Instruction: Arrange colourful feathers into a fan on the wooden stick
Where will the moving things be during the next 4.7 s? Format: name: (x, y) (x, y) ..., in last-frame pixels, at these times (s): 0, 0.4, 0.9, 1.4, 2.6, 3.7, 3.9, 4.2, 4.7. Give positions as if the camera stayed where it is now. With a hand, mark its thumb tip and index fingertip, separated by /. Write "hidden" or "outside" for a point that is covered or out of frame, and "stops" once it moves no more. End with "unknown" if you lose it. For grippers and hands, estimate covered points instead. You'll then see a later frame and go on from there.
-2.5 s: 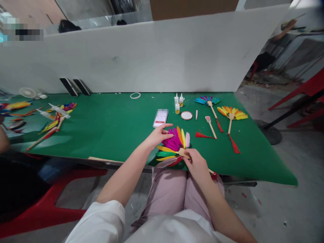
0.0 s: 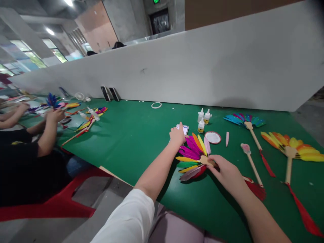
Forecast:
multicoloured feather fan with wooden handle and red tassel: (198, 158) (199, 156) (196, 156) (196, 156) (199, 153) (202, 151) (202, 150) (202, 151) (204, 148)
left hand: (187, 135)/(180, 123) (185, 128)/(174, 116) (189, 140)/(187, 132) (192, 146)/(188, 132) (192, 147)/(189, 134) (191, 143)/(188, 133) (192, 147)/(189, 133) stops

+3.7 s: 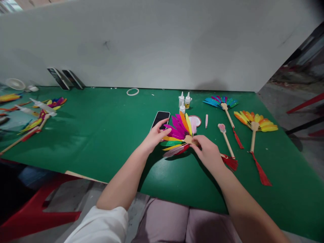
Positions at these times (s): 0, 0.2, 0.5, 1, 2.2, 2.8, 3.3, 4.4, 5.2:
multicoloured feather fan with wooden handle and red tassel: (183, 136) (184, 136) (184, 136) (186, 133) (187, 176) (194, 200) (194, 207) stops
left hand: (172, 130)/(169, 119) (174, 133)/(170, 120) (174, 135)/(170, 120) (174, 133)/(169, 118) (197, 198)/(196, 198) (205, 229)/(200, 223) (204, 230)/(199, 221) (205, 228)/(197, 213) (205, 224)/(198, 214)
right hand: (192, 144)/(191, 141) (193, 143)/(192, 140) (193, 143)/(192, 140) (193, 143)/(194, 143) (268, 213)/(259, 179) (228, 233)/(231, 210) (223, 227)/(226, 208) (220, 217)/(222, 215) (221, 216)/(224, 210)

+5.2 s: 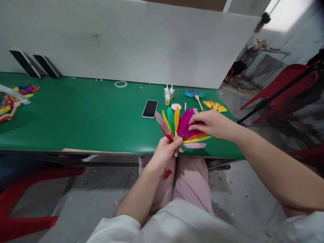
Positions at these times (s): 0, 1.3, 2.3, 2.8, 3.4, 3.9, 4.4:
right hand: (189, 128)/(191, 129) (191, 130)/(193, 128) (196, 125)/(197, 122) (194, 127)/(193, 128) (193, 125)/(192, 129) (197, 126)/(193, 112) (196, 121)/(195, 122)

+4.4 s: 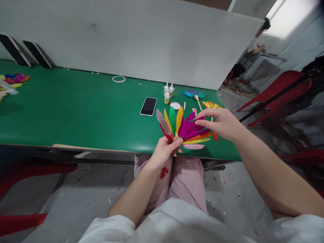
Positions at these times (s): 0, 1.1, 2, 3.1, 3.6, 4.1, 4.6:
right hand: (196, 122)/(196, 122) (198, 122)/(193, 117) (189, 127)/(187, 128) (190, 123)/(190, 126) (190, 121)/(189, 125) (188, 123)/(189, 125) (190, 116)/(186, 120)

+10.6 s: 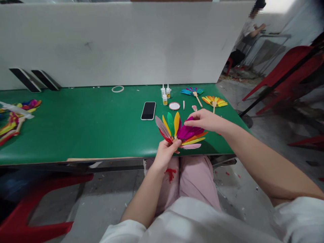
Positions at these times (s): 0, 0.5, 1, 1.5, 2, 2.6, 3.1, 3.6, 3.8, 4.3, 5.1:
right hand: (184, 124)/(186, 128) (182, 126)/(185, 129) (181, 126)/(183, 129) (192, 116)/(189, 119) (191, 126)/(187, 122) (191, 126)/(188, 120) (189, 127)/(186, 121) (187, 131)/(183, 118) (186, 131)/(182, 118) (186, 132)/(181, 119) (188, 123)/(186, 123)

